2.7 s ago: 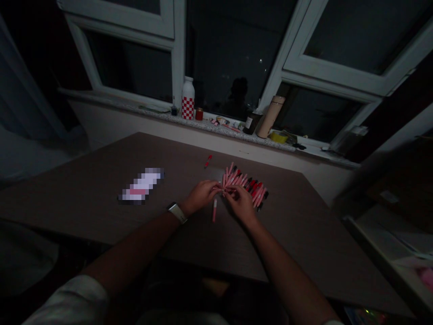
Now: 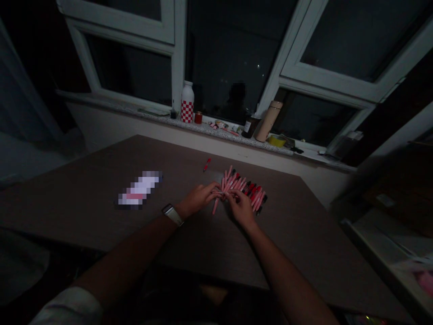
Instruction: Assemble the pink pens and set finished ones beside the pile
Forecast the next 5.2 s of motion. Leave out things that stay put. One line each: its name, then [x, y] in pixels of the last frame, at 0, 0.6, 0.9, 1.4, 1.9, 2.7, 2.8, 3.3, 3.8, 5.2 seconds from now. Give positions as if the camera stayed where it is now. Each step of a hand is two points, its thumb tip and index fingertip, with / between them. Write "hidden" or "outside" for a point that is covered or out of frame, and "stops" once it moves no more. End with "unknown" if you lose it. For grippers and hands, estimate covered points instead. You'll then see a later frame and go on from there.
pink pen barrel: [215, 206] [215, 206] [215, 206] [215, 206] [215, 206] [215, 206] [215, 206] [215, 206] [214, 210] [225, 194]
pink pen grip section: [223, 192] [221, 195] [224, 190] [223, 193] [223, 193] [222, 194] [222, 194] [222, 194] [211, 186] [212, 185]
left hand: [220, 195]/[221, 190] [222, 199]/[223, 190] [222, 198]/[224, 187] [220, 193]/[222, 192] [221, 194]/[221, 193] [220, 195]/[222, 194] [220, 195]/[222, 194] [220, 194]/[221, 193] [214, 185]/[215, 184] [213, 183]/[216, 184]
right hand: [226, 194]/[224, 196] [223, 196]/[223, 196] [227, 193]/[225, 194] [226, 194]/[224, 197] [226, 193]/[224, 200] [225, 195]/[224, 202] [225, 195]/[224, 202] [225, 193]/[223, 202] [209, 213]/[213, 208] [227, 196]/[224, 191]

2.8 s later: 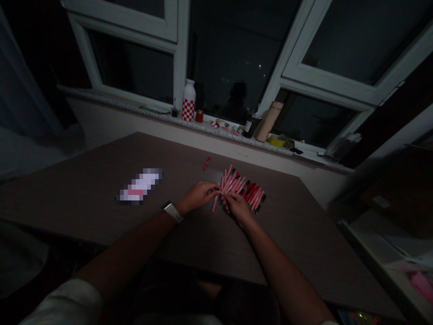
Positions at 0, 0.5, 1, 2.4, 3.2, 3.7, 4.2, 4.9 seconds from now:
pink pen barrel: [214, 204] [214, 204] [215, 206] [223, 190] [224, 190] [224, 188] [226, 191] [227, 192]
pink pen grip section: [222, 192] [222, 193] [211, 184] [213, 183] [213, 182] [216, 183] [213, 185] [209, 187]
left hand: [220, 193]/[222, 192] [220, 192]/[221, 191] [214, 183]/[215, 182] [213, 181]/[216, 182] [215, 182]/[218, 181] [217, 186]/[223, 176] [211, 181]/[218, 173] [207, 187]/[209, 186]
right hand: [224, 193]/[223, 200] [225, 191]/[223, 200] [209, 211]/[212, 206] [227, 194]/[223, 190] [227, 193]/[224, 189] [224, 194]/[223, 189] [225, 193]/[225, 189] [226, 192]/[227, 190]

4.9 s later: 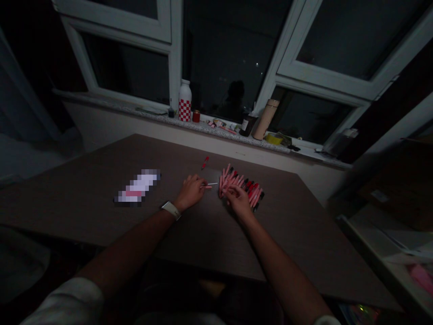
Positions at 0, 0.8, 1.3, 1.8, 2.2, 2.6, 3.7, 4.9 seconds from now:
pink pen barrel: [225, 190] [224, 191] [224, 191] [228, 187] [235, 184] [237, 188] [221, 195] [223, 192]
white pen refill: [212, 184] [209, 184] [209, 185] [214, 175] [219, 180] [222, 182] [215, 190] [218, 185]
left hand: [205, 187]/[207, 186] [199, 183]/[198, 185] [199, 183]/[197, 185] [202, 176]/[202, 177] [208, 179]/[207, 178] [208, 180]/[207, 180] [213, 184]/[212, 182] [210, 184]/[209, 184]
right hand: [224, 191]/[225, 189] [225, 189]/[225, 191] [224, 189]/[225, 191] [227, 188]/[226, 186] [233, 187]/[233, 184] [236, 188]/[235, 184] [219, 195]/[215, 194] [223, 192]/[219, 194]

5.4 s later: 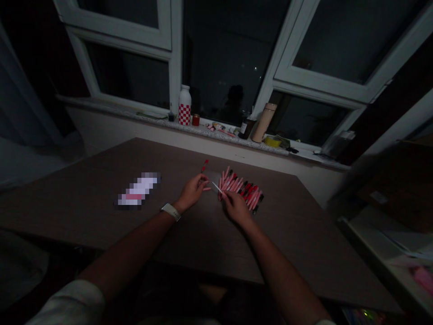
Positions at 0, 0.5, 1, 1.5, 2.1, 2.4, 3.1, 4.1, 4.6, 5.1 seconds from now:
pink pen grip section: [206, 190] [206, 190] [206, 190] [206, 190] [206, 190] [204, 190] [207, 180] [209, 182] [212, 191] [210, 189]
left hand: [208, 182]/[209, 182] [208, 182]/[209, 182] [208, 182]/[210, 183] [210, 185]/[212, 185] [209, 188]/[206, 185] [206, 191]/[203, 190] [206, 180]/[206, 181] [207, 180]/[210, 181] [215, 191]/[214, 193] [214, 190]/[214, 191]

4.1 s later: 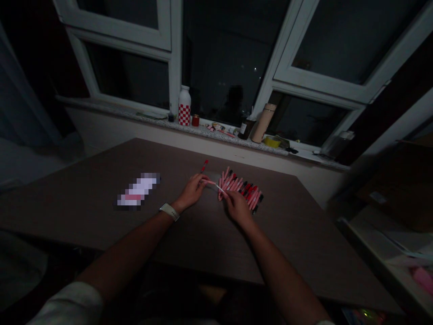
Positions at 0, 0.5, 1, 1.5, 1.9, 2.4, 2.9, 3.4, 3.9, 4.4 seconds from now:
pink pen grip section: [209, 182] [211, 192] [210, 189] [212, 193] [211, 189] [214, 192] [211, 188] [211, 192] stops
left hand: [207, 181]/[210, 181] [214, 191]/[213, 194] [214, 190]/[214, 192] [212, 184]/[205, 194] [214, 187]/[211, 190] [214, 185]/[207, 195] [214, 189]/[213, 189] [212, 184]/[206, 195] stops

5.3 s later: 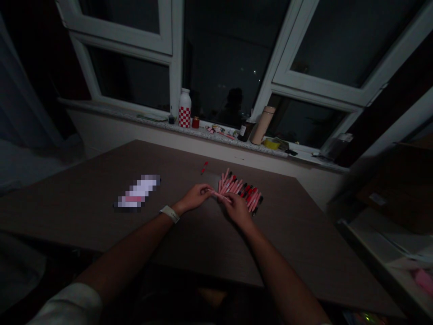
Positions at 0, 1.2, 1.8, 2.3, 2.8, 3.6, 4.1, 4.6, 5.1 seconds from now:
pink pen barrel: [221, 197] [217, 189] [203, 174] [194, 174] [196, 171] stops
pink pen grip section: [212, 192] [209, 186] [197, 177] [192, 178] [194, 173] stops
left hand: [215, 191]/[214, 194] [206, 183]/[206, 184] [196, 180]/[199, 179] [193, 179]/[197, 172] [197, 174]/[199, 167] [222, 196]/[220, 192] [221, 189]/[217, 188] [214, 190]/[212, 188] [219, 194]/[218, 193]
right hand: [221, 198]/[220, 198] [227, 195]/[227, 191] [225, 197]/[224, 195] [225, 198]/[223, 196] [223, 198]/[222, 196] [225, 197]/[223, 195] [226, 199]/[223, 196] [224, 195]/[226, 190] [232, 187]/[231, 192]

